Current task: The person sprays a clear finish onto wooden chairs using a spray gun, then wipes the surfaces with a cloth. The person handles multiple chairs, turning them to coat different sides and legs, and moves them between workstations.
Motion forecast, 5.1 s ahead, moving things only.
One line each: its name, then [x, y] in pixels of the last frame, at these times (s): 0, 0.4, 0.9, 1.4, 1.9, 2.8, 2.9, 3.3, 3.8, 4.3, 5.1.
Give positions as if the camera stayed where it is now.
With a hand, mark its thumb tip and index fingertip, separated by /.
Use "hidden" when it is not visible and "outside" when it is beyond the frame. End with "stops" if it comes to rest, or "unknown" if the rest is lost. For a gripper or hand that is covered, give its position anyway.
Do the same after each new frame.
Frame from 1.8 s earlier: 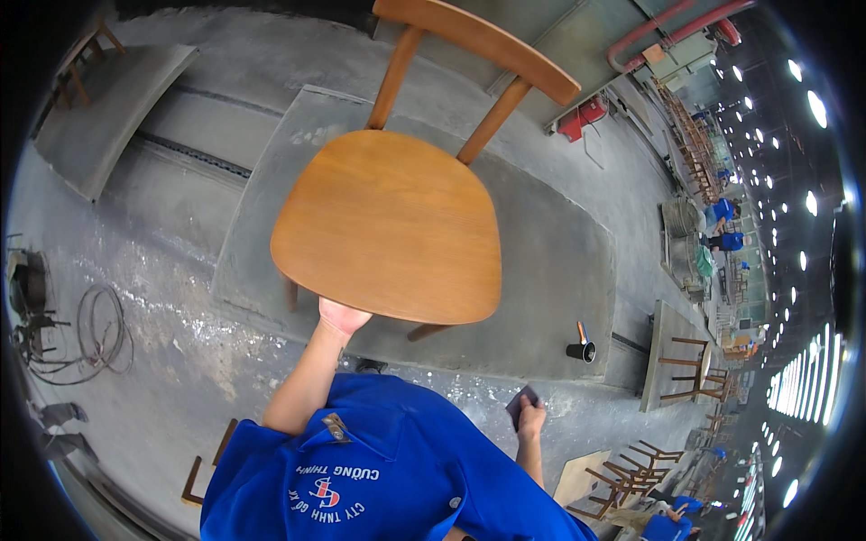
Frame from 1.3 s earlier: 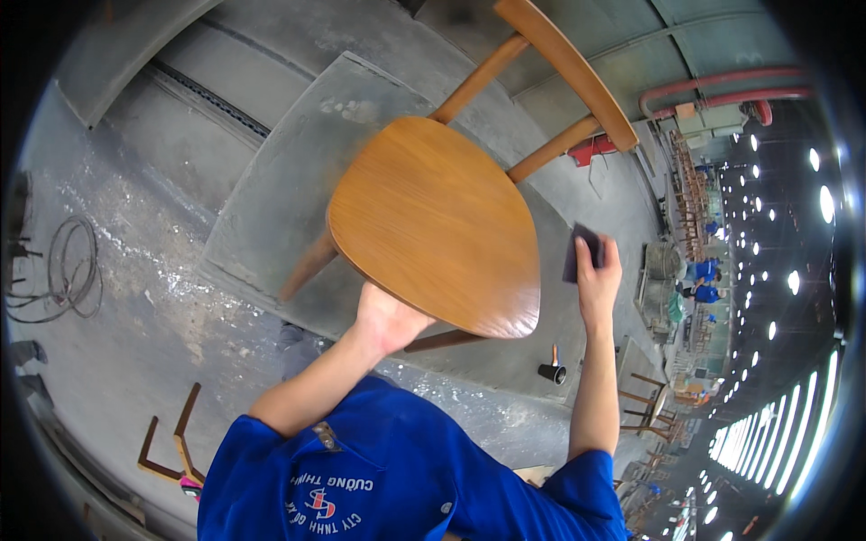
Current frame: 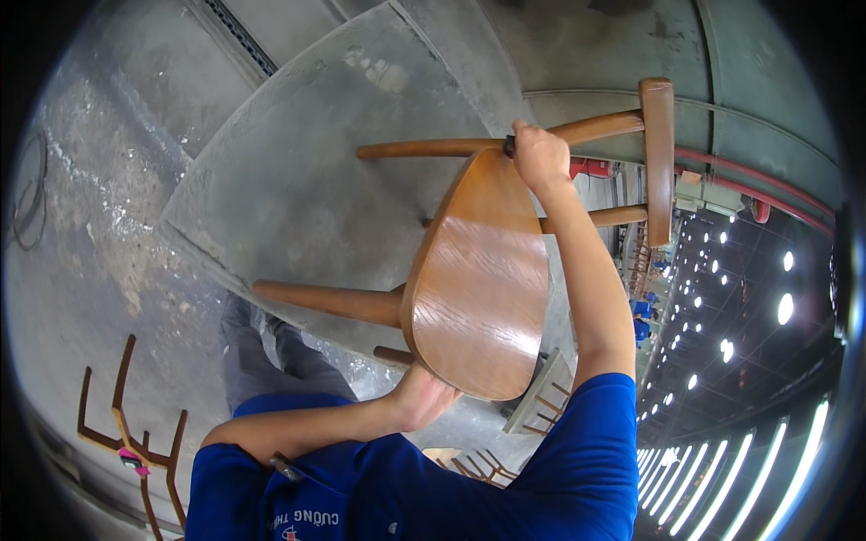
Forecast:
glossy wooden chair: [480, 264] [486, 267] [489, 273] [490, 281] [491, 289] [495, 310] [494, 310] [541, 329] [563, 349] [509, 367] [510, 318]
dark sandpaper square: [511, 145] [516, 149] [515, 155] [523, 173] [531, 190] [539, 210] [544, 213] [594, 316] [464, 405] [471, 388] [378, 374]
left hand: [446, 340]/[476, 338] [457, 344]/[482, 340] [464, 348]/[487, 343] [465, 352]/[487, 347] [467, 357]/[488, 351] [459, 374]/[487, 367] [457, 373]/[487, 366] [484, 350]/[514, 343] [512, 343]/[533, 334] [401, 381]/[428, 366] [220, 347]/[218, 343]
right hand: [523, 144]/[523, 137] [529, 149]/[529, 145] [527, 157]/[528, 151] [520, 172]/[537, 175] [528, 185]/[543, 190] [535, 206]/[549, 211] [541, 210]/[555, 215] [600, 306]/[605, 311] [474, 397]/[474, 401] [477, 383]/[479, 386] [382, 399]/[387, 392]

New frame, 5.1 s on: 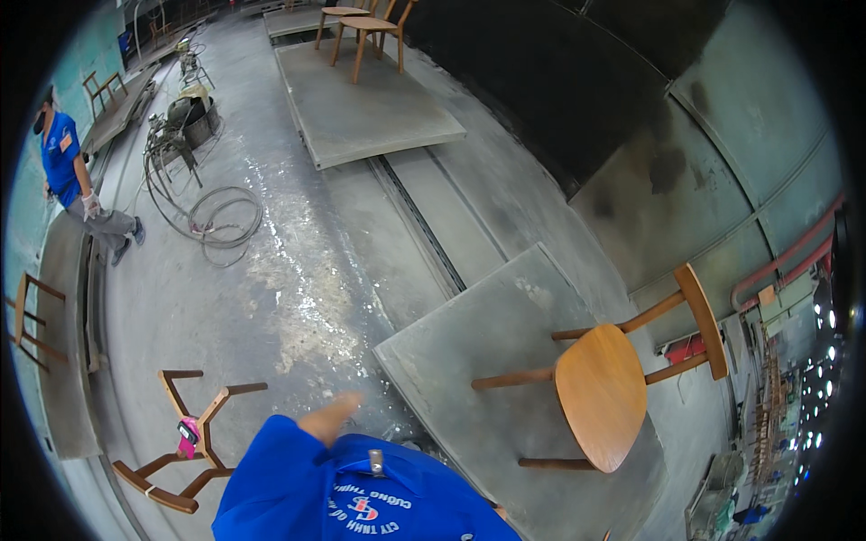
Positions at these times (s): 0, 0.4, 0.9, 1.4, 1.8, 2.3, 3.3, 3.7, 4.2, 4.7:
dark sandpaper square: [489, 472] [445, 448] [366, 287] [225, 216] [206, 199] [126, 203] hidden hidden hidden hidden
metal spray gun with hose: hidden hidden hidden hidden hidden [134, 129] [148, 144] [148, 142] [147, 140] [154, 152]
left hand: [364, 402]/[362, 402] [258, 408]/[266, 412] [240, 392]/[246, 397] [252, 382]/[257, 388] [157, 317]/[165, 325] [123, 199]/[126, 204] [156, 157]/[156, 160] [153, 162]/[153, 164] [150, 157]/[150, 165] [156, 171]/[161, 173]
right hand: [481, 506]/[488, 504] [445, 445]/[450, 442] [368, 280]/[372, 280] [230, 205]/[232, 207] [210, 192]/[212, 198] [131, 185]/[136, 190] [153, 192]/[155, 200] [149, 181]/[154, 191] [143, 195]/[147, 205] [137, 197]/[141, 204]

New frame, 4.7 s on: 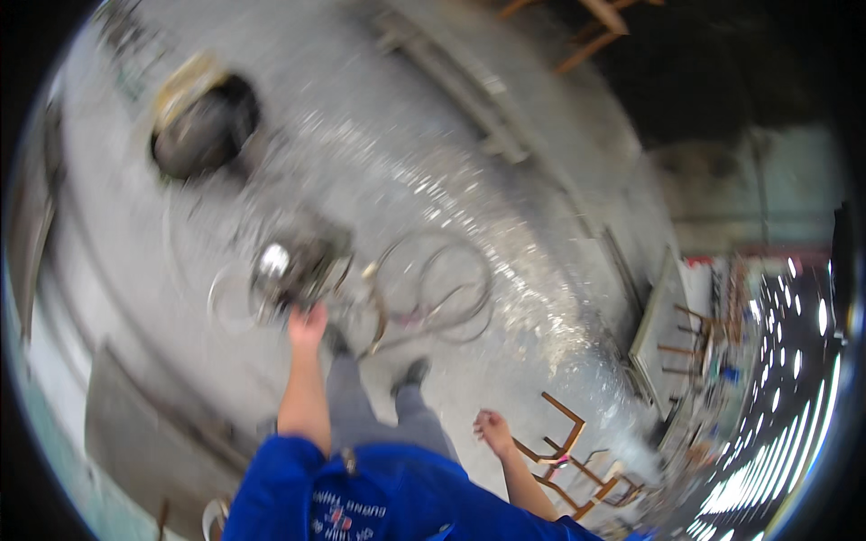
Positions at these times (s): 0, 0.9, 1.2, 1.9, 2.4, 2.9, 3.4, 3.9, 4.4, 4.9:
metal spray gun with hose: [300, 300] [261, 319] [483, 375] [602, 380] [618, 398] [622, 403] [621, 409] [621, 411] [621, 411] [622, 422]
left hand: [296, 306]/[308, 301] [218, 285]/[228, 277] [424, 313]/[438, 311] [609, 368]/[605, 373] [619, 386]/[617, 389] [627, 400]/[627, 404] [624, 408]/[624, 414] [626, 410]/[625, 414] stops
right hand: [477, 419]/[477, 414] [463, 423]/[462, 418] [450, 421]/[457, 380] [631, 474]/[628, 468] [584, 477]/[580, 473] [556, 462]/[551, 467] [557, 455]/[555, 461] [558, 463]/[555, 472] [551, 461]/[551, 467] [579, 487]/[576, 486]

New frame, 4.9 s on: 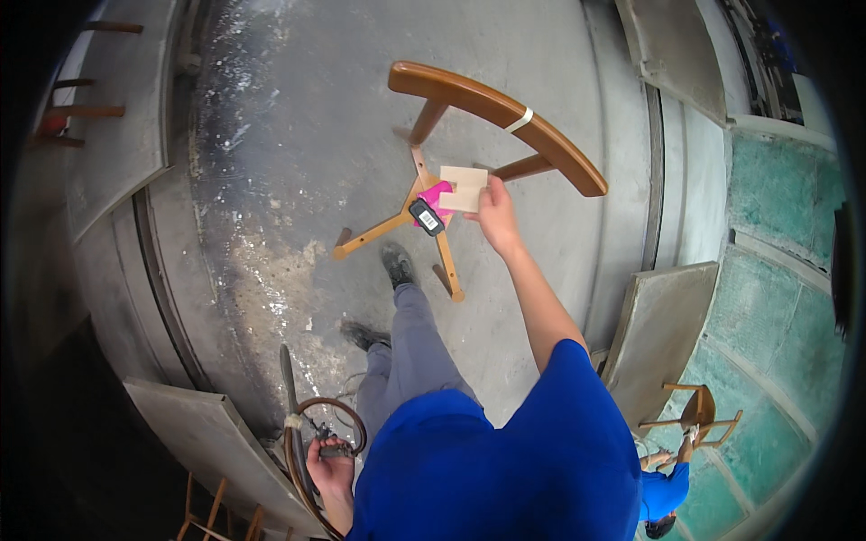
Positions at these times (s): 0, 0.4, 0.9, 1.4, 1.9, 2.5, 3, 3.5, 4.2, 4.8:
metal spray gun with hose: [332, 446] [311, 459] [316, 515] [295, 523] [274, 524] [266, 538] [263, 536] [237, 540] outside outside
notched cardboard piece: [463, 188] [310, 312] [314, 505] [289, 513] [273, 517] hidden hidden [284, 540] [233, 530] [273, 537]
light wooden chair: [218, 533] [218, 533] [218, 533] [218, 533] [218, 533] [218, 533] [218, 533] [218, 533] [213, 535] outside
left hand: [313, 440]/[318, 441] [297, 461]/[302, 459] [313, 521]/[310, 515] [297, 530]/[289, 523] [275, 530]/[273, 526] [265, 528]/[261, 521] [258, 538]/[258, 531] [276, 539]/[275, 533] [227, 531]/[226, 524] [259, 534]/[258, 524]
right hand: [478, 192]/[476, 177] [338, 290]/[318, 268] [303, 490]/[292, 485] [278, 506]/[274, 504] [267, 510]/[264, 507] outside [265, 536]/[261, 531] outside/[241, 538] outside outside

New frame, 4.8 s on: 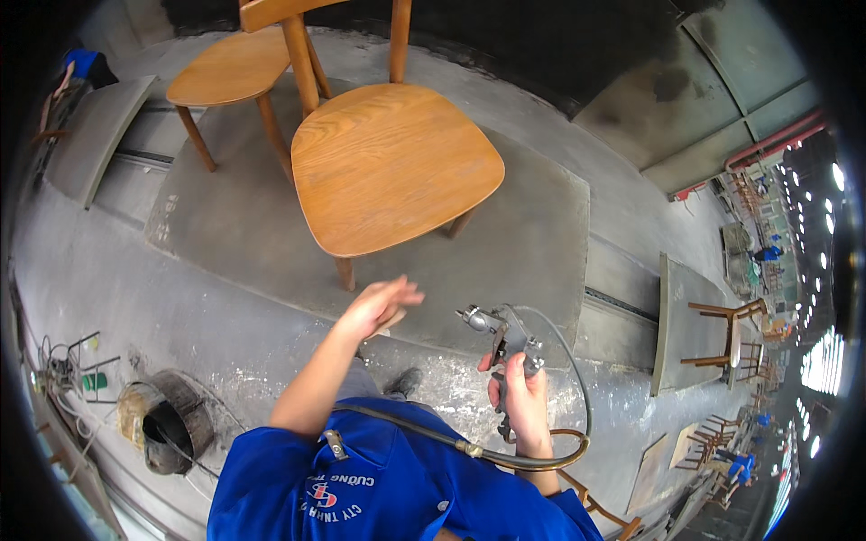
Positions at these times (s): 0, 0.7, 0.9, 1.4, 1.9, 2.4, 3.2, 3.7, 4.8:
metal spray gun with hose: [511, 345] [552, 373] [566, 396] [554, 409] [546, 411] [561, 415] [535, 445] [551, 458] [554, 456]
notched cardboard piece: [388, 322] [464, 317] [448, 320] [381, 31] [384, 141] [414, 263] [475, 210] [481, 204] [479, 280]
light wooden chair: [392, 166] [455, 186] [503, 190] [503, 190] [541, 201] [584, 254] stops
left hand: [393, 270]/[402, 278] [471, 270]/[464, 273] [473, 298]/[467, 300] [397, 127]/[457, 61] [429, 236]/[465, 173] [468, 266]/[469, 258] [511, 187]/[509, 176] [462, 154]/[464, 143] [483, 279]/[500, 251]
right hand: [517, 355]/[493, 363] [562, 384]/[537, 378] [575, 410]/[552, 399] [561, 422]/[536, 410] [553, 423]/[526, 408] [571, 423]/[548, 414] [541, 456]/[519, 441] [561, 466]/[542, 451] [565, 465]/[543, 451]

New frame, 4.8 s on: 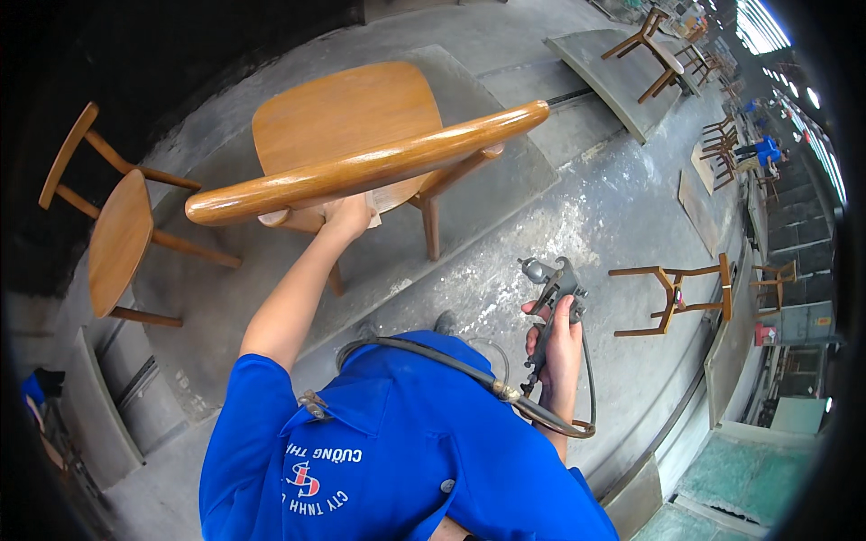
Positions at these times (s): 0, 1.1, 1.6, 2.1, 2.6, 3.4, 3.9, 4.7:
notched cardboard piece: [368, 212] [409, 178] [414, 176] [416, 175] [419, 174] [443, 164] stops
notched cardboard piece: hidden hidden hidden hidden hidden [310, 230] [364, 179] [365, 182]
left hand: [369, 209]/[360, 177] [416, 136]/[409, 127] [424, 144]/[416, 133] [419, 154]/[415, 149] [426, 154]/[423, 148] [301, 219]/[301, 215] [358, 172]/[358, 172] [267, 135]/[264, 133]

